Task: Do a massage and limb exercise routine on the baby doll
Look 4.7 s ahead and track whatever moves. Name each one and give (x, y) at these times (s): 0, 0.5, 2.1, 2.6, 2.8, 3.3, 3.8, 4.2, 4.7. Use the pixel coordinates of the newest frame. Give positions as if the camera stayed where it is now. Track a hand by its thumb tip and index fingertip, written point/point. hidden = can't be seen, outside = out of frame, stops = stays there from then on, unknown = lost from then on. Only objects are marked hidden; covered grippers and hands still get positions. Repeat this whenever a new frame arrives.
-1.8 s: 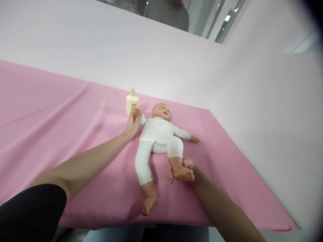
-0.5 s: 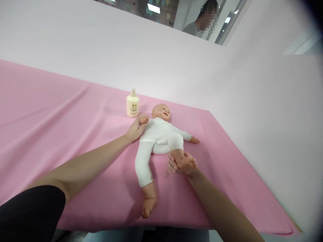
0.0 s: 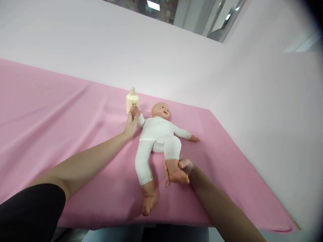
left hand: (138, 114)/(138, 110) (132, 112)/(133, 107) (153, 134)/(157, 128) unknown
right hand: (179, 163)/(166, 171) (182, 170)/(170, 173) (175, 140)/(170, 146) (179, 194)/(163, 192) (183, 192)/(167, 191) (175, 140)/(169, 147) (177, 188)/(163, 189) (184, 163)/(170, 169) (176, 140)/(170, 149)

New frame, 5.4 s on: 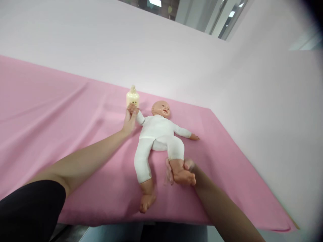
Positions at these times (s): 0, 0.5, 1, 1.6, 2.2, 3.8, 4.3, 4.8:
left hand: (134, 111)/(134, 107) (151, 129)/(154, 125) (121, 109)/(122, 107) (152, 131)/(157, 126) unknown
right hand: (186, 166)/(170, 169) (176, 139)/(170, 147) (177, 189)/(164, 188) (174, 138)/(169, 146) (178, 187)/(163, 187) (183, 150)/(172, 158) (177, 147)/(167, 155) (183, 181)/(165, 182)

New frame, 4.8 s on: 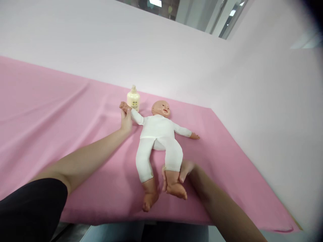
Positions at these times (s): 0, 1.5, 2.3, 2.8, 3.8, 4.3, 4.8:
right hand: (183, 180)/(165, 181) (184, 176)/(167, 177) (181, 162)/(167, 170) (186, 162)/(170, 166) (178, 186)/(164, 184) (178, 143)/(172, 147) (195, 132)/(186, 131)

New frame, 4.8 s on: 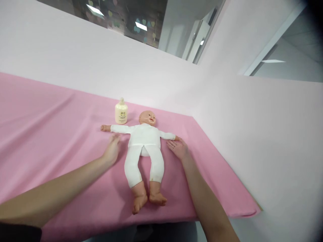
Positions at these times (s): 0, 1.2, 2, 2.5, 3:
left hand: (121, 136)/(119, 133) (133, 185)/(147, 187) (137, 151)/(139, 164) (125, 195)/(129, 193) (132, 148)/(134, 162)
right hand: (178, 138)/(171, 138) (175, 133)/(178, 129) (155, 141)/(154, 135) unknown

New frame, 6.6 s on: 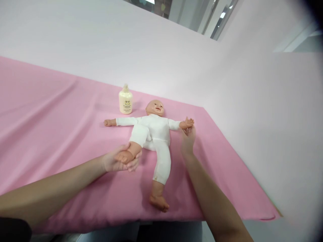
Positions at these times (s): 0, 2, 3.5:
right hand: (179, 128)/(186, 120) (186, 127)/(192, 122) (186, 123)/(183, 123)

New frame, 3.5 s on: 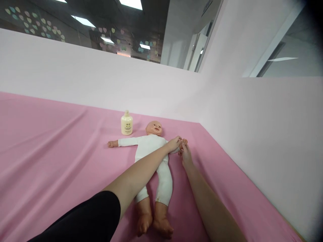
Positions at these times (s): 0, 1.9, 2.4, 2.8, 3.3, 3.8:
left hand: (182, 140)/(183, 141) (183, 141)/(184, 147) (188, 150)/(184, 149) unknown
right hand: (182, 140)/(180, 140) (180, 142)/(181, 144) (189, 140)/(182, 144) (182, 142)/(180, 142) (187, 140)/(182, 145) (183, 141)/(183, 145)

